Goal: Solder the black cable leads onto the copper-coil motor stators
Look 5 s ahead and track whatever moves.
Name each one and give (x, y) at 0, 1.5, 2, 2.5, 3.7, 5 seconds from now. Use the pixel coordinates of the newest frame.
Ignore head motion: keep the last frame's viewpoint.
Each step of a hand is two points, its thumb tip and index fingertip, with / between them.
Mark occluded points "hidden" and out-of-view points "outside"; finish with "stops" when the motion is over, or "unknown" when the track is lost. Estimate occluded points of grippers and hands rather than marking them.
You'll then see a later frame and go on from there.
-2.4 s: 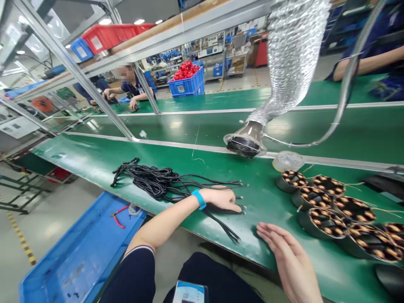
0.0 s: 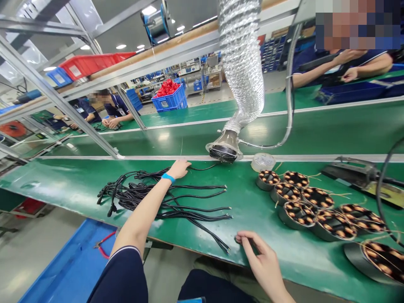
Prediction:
single coiled black power cable: (148, 175) hidden (158, 180) (149, 182) (154, 178) (154, 178)
soldering iron: (386, 178) outside outside hidden outside outside
copper-coil motor stator: (297, 215) (297, 215) (297, 215) (297, 215) (296, 217) (266, 221)
copper-coil motor stator: (377, 263) (377, 263) (377, 263) (377, 263) (386, 269) (354, 212)
thin silver solder wire: (181, 149) hidden hidden hidden (248, 163) (236, 177)
right hand: (241, 238)/(238, 238) outside unknown

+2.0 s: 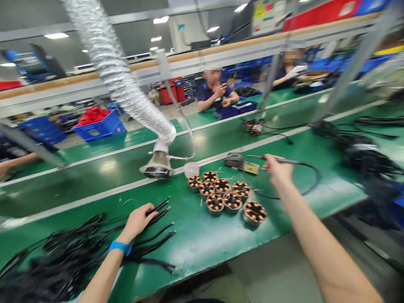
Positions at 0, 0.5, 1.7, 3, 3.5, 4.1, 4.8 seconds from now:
single coiled black power cable: (82, 229) (70, 237) (78, 229) stops
soldering iron: (272, 157) (301, 141) (279, 231) (261, 222) (204, 217) (179, 210) (177, 203)
copper-coil motor stator: (215, 205) (215, 205) (214, 203) (198, 218) (196, 220) (174, 212) (172, 206)
copper-coil motor stator: (254, 214) (254, 214) (254, 214) (236, 185) stops
thin silver solder wire: hidden hidden (157, 178) (150, 194) (128, 195) (113, 194) (114, 187)
left hand: (157, 212)/(154, 213) (132, 201)/(131, 200) (216, 220)/(216, 210) (207, 229)/(200, 225) (163, 212)/(162, 211) (156, 206)/(160, 207) (153, 205)/(156, 208)

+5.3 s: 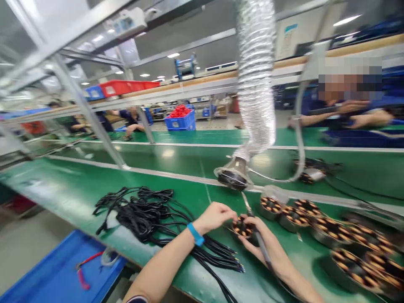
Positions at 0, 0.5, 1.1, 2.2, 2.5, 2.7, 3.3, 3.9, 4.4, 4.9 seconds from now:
soldering iron: (258, 234) (255, 232) (253, 235) (256, 232) (257, 230) (250, 229) (244, 223) (247, 227) stops
copper-coil motor stator: (243, 227) (239, 226) (237, 226) (240, 225) (237, 224) (232, 220) stops
thin silver solder wire: (206, 185) (198, 186) (197, 186) (206, 196) (208, 182) (202, 181) (207, 183) (201, 185) (201, 184) (209, 186)
left hand: (235, 214)/(235, 220) (225, 210)/(225, 217) (223, 220)/(221, 226) (222, 257)/(220, 250) (223, 219)/(221, 218) (223, 214)/(224, 211) (224, 216)/(219, 229) (227, 218)/(225, 222) (224, 212)/(221, 224) (226, 217)/(227, 216)
right hand: (241, 234)/(243, 221) (237, 234)/(239, 219) (239, 235)/(239, 222) (242, 234)/(244, 220) (240, 231)/(242, 217) (237, 230)/(238, 216) (228, 216)/(232, 209) (230, 217)/(235, 212) (229, 216)/(236, 209) (231, 216)/(238, 210)

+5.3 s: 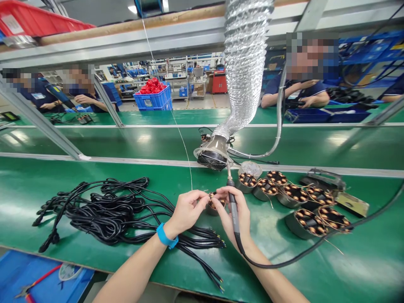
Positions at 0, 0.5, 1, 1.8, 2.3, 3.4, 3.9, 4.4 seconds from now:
soldering iron: (234, 206) (231, 208) (225, 212) (244, 207) (241, 210) (246, 211) (218, 203) (218, 204)
thin silver solder wire: (190, 168) (186, 169) (184, 173) (179, 167) (180, 168) (180, 167) (182, 168) (184, 167)
left hand: (208, 198)/(210, 203) (208, 196)/(208, 201) (210, 212)/(210, 219) (201, 192)/(200, 197) stops
right hand: (215, 199)/(221, 191) (214, 201)/(220, 195) (210, 207)/(211, 201) (233, 195)/(225, 187) (228, 199)/(218, 198) (232, 198)/(221, 197) (209, 194)/(203, 182) (210, 196)/(203, 184)

